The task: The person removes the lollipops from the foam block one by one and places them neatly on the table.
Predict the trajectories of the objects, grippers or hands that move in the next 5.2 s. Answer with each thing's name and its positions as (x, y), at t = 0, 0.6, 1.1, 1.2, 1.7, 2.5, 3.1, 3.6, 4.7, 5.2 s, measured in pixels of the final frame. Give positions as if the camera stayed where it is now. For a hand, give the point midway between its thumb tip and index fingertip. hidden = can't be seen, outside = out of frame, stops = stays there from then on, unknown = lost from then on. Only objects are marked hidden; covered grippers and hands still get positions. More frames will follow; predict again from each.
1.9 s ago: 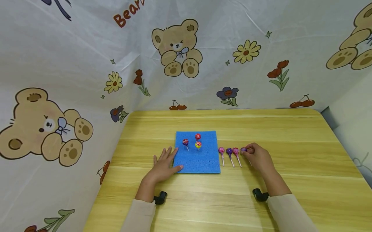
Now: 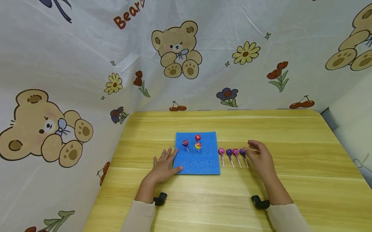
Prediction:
right hand: (250, 145) (246, 146) (237, 147) (234, 148) (224, 149) (210, 148) (202, 147) stops

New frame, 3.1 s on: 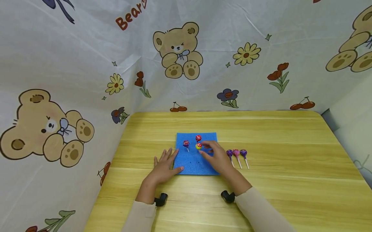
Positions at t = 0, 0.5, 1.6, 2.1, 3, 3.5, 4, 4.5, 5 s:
yellow lollipop: (198, 147) (198, 147) (198, 146) (200, 146) (207, 146) (215, 145) (224, 144) (233, 145) (244, 145)
right hand: (203, 148) (200, 147) (200, 147) (202, 146) (209, 146) (217, 146) (227, 145) (236, 146) (248, 146)

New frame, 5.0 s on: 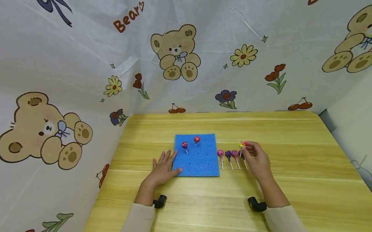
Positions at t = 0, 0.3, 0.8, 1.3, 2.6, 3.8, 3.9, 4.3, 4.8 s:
yellow lollipop: (242, 146) (246, 145) (249, 147) (249, 151) stops
right hand: (246, 146) (250, 146) (253, 147) (253, 152) (253, 154) (256, 147) (256, 146) (250, 148) (238, 150)

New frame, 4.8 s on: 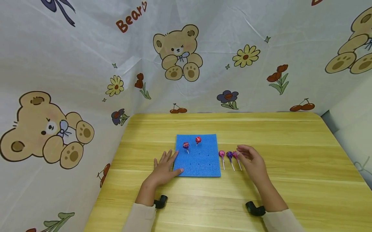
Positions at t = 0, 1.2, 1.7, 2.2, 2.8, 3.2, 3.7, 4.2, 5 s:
right hand: (240, 150) (212, 150) (201, 150) (195, 149) (190, 148) (188, 146) (187, 147) (187, 146) (190, 144)

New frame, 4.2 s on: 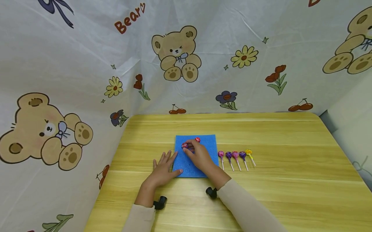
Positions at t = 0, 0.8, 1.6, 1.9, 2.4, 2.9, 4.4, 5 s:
purple and red lollipop: (185, 146) (188, 145) (199, 144) (203, 144) (210, 143) (220, 145) (246, 150) (250, 153)
right hand: (186, 146) (189, 145) (200, 144) (205, 143) (212, 144) (221, 144) (249, 150) (254, 152)

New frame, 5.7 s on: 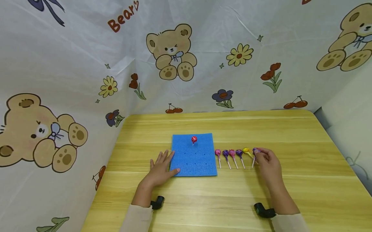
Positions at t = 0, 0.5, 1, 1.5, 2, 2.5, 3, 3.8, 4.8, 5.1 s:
right hand: (260, 150) (265, 149) (261, 151) (260, 152) (260, 153) (261, 153) (263, 150) (266, 143) (247, 143) (240, 144)

